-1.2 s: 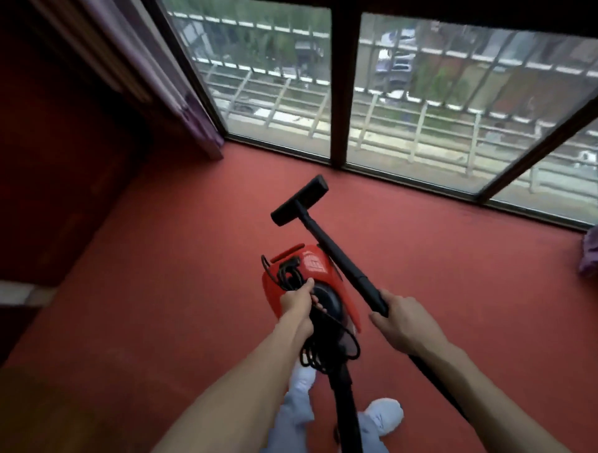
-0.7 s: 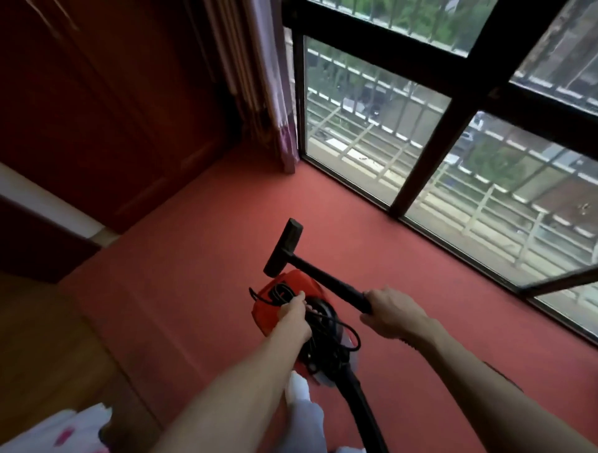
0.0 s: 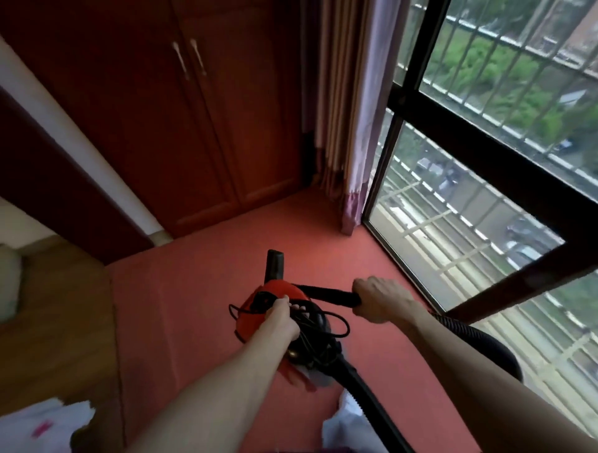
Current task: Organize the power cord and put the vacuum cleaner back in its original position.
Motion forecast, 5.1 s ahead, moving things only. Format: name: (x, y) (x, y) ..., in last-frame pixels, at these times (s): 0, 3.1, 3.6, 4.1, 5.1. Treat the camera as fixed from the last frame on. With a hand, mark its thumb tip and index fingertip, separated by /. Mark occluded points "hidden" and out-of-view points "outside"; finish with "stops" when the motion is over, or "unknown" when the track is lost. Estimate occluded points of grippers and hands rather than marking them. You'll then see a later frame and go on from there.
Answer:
red canister vacuum cleaner with coiled cord: (285, 329) (286, 185) (288, 189) (290, 193) (294, 190)
black vacuum wand with floor nozzle: (318, 293) hidden (281, 156) (273, 178) (281, 183)
left hand: (291, 295)/(293, 303) (283, 185)/(284, 180) unknown
right hand: (356, 302)/(356, 290) (280, 149)/(281, 150) (281, 144)/(281, 142) (281, 159)/(278, 160) (296, 167)/(287, 161)

